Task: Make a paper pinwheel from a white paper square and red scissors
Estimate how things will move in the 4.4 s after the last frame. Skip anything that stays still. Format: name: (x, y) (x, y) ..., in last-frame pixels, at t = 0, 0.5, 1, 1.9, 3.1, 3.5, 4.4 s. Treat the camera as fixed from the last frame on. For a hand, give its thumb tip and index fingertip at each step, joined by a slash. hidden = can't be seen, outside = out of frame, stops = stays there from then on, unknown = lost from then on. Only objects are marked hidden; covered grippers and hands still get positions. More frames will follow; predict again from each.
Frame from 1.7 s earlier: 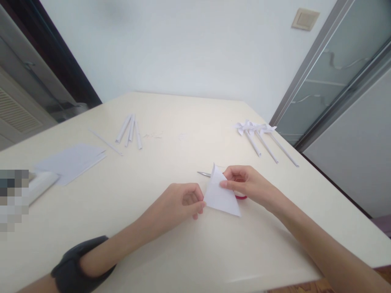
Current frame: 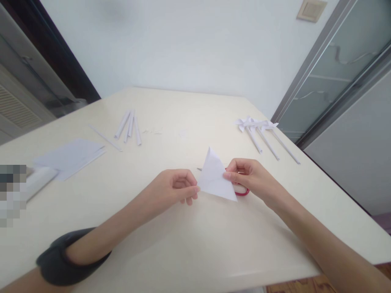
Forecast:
folded white paper triangle: (214, 179) (212, 174) (213, 172) (209, 168) (204, 157) (206, 161) (217, 169)
left hand: (202, 187)/(194, 194) (199, 184)/(193, 189) (198, 182)/(192, 188) (195, 179)/(189, 183) (191, 172)/(187, 176) (195, 178)/(190, 182) (194, 175)/(192, 178)

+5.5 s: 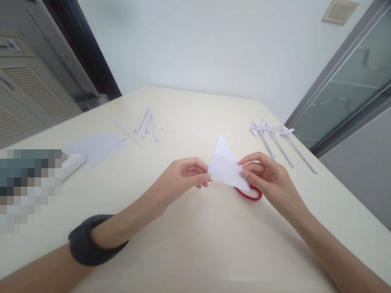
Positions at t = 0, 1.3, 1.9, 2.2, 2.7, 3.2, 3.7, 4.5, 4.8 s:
folded white paper triangle: (225, 167) (223, 161) (223, 160) (220, 163) (219, 163) (219, 165) (223, 187) (220, 184) (218, 181)
left hand: (212, 175)/(210, 177) (205, 171)/(206, 170) (211, 178)/(211, 174) (211, 172)/(211, 176) (209, 171)/(207, 175) (207, 171)/(206, 175) (211, 179)/(217, 184) (213, 173)/(210, 179) (210, 169)/(207, 174)
right hand: (242, 171)/(241, 168) (239, 174)/(243, 186) (239, 173)/(243, 185) (237, 175)/(242, 186) (237, 174)/(244, 186) (236, 175)/(246, 192) (230, 187)/(227, 190) (225, 185)/(226, 186) (225, 186)/(228, 194)

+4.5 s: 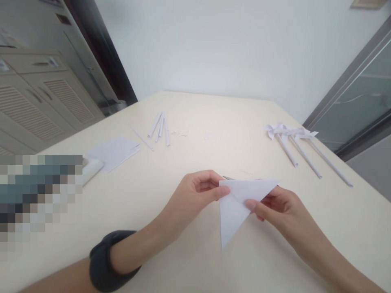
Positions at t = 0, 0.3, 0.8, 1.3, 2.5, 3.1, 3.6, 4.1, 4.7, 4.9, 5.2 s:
folded white paper triangle: (239, 200) (236, 197) (238, 218) (251, 200) (275, 186) (267, 197) (263, 201) (248, 202) (242, 206) (249, 208) (244, 201)
left hand: (230, 188)/(227, 194) (227, 183)/(224, 189) (238, 198)/(232, 202) (246, 218)/(248, 217) (221, 189)/(218, 186) (244, 208)/(240, 220) (242, 217)/(236, 232) (242, 221)/(228, 255) (238, 228)/(244, 249) (241, 229)/(244, 253) (237, 218)/(237, 242)
right hand: (245, 202)/(244, 203) (244, 202)/(247, 211) (236, 226)/(239, 244) (243, 213)/(251, 232) (259, 192)/(264, 216) (250, 205)/(257, 229) (246, 219)/(254, 251) (242, 222)/(252, 264) (244, 228)/(255, 257) (246, 226)/(255, 254) (242, 218)/(249, 247)

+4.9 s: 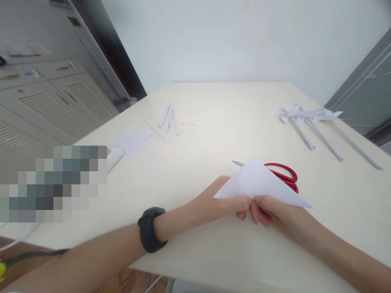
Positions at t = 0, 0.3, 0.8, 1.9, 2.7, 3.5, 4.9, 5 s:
folded white paper triangle: (258, 184) (253, 177) (251, 176) (249, 176) (247, 177) (246, 176) (243, 182) (245, 183)
left hand: (250, 202)/(253, 222) (246, 194)/(246, 214) (244, 196)/(249, 217) (243, 194)/(235, 208) (246, 193)/(234, 211) (244, 193)/(236, 214) (244, 202)/(238, 229) (245, 204)/(240, 232)
right hand: (255, 201)/(264, 224) (251, 194)/(258, 218) (250, 197)/(261, 219) (250, 197)/(261, 223) (249, 193)/(259, 230) (251, 192)/(255, 229) (256, 204)/(268, 246) (256, 205)/(268, 245)

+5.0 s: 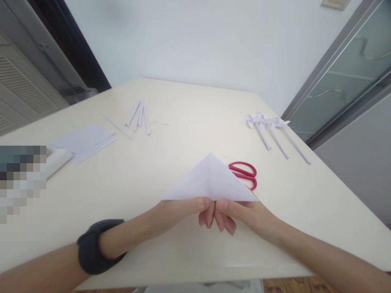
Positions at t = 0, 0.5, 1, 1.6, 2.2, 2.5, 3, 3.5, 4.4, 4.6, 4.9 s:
folded white paper triangle: (210, 181) (228, 173) (245, 166) (219, 182) (191, 185) (192, 189) (193, 182) (191, 172) (189, 166) (176, 155) (166, 156)
red-handled scissors: (233, 169) (233, 169) (233, 169) (233, 169) (233, 169) (233, 169) (230, 172) (226, 171) (224, 169) (232, 165) (227, 180)
left hand: (210, 201)/(205, 227) (208, 188)/(202, 212) (197, 173)/(188, 194) (215, 196)/(198, 222) (216, 199)/(195, 224) (219, 200)/(213, 229) (218, 196)/(196, 224) (218, 187)/(216, 204) (216, 182)/(214, 191) (205, 168)/(204, 184) (201, 166)/(203, 185)
right hand: (217, 200)/(226, 234) (228, 187)/(238, 223) (251, 175)/(259, 218) (221, 203)/(221, 235) (220, 203)/(223, 237) (221, 198)/(223, 234) (235, 176)/(233, 174) (230, 173)/(227, 177) (223, 184)/(227, 182) (237, 170)/(233, 193) (256, 189)/(223, 216)

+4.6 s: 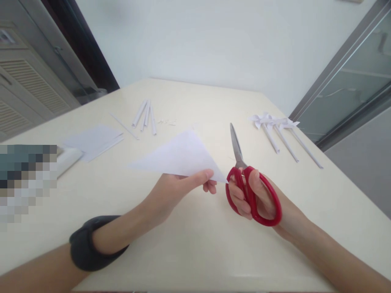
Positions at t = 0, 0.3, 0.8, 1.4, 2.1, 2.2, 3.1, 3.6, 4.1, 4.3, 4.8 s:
folded white paper triangle: (183, 157) (173, 158) (165, 159) (164, 160) (166, 164) (165, 165) (163, 165) (163, 165) (180, 177) (184, 168) (184, 167)
red-handled scissors: (241, 169) (236, 185) (240, 180) (230, 192) (227, 191) (226, 190) (226, 192) (226, 192) (245, 181) stops
left hand: (212, 172)/(211, 188) (209, 169)/(210, 189) (207, 173)/(203, 192) (210, 174)/(198, 195) (212, 174)/(196, 196) (211, 175)/(195, 196) (213, 176)/(194, 194) (213, 176)/(192, 195) (225, 199)/(209, 214) (222, 186)/(209, 209) (220, 187)/(211, 202)
right hand: (246, 174)/(242, 198) (269, 197)/(231, 223) (235, 202)/(225, 204) (228, 204)/(223, 219) (226, 201)/(227, 217) (224, 200)/(227, 216) (225, 203)/(224, 217) (222, 200)/(226, 220) (225, 204)/(239, 207) (225, 200)/(239, 206) (224, 197)/(238, 206)

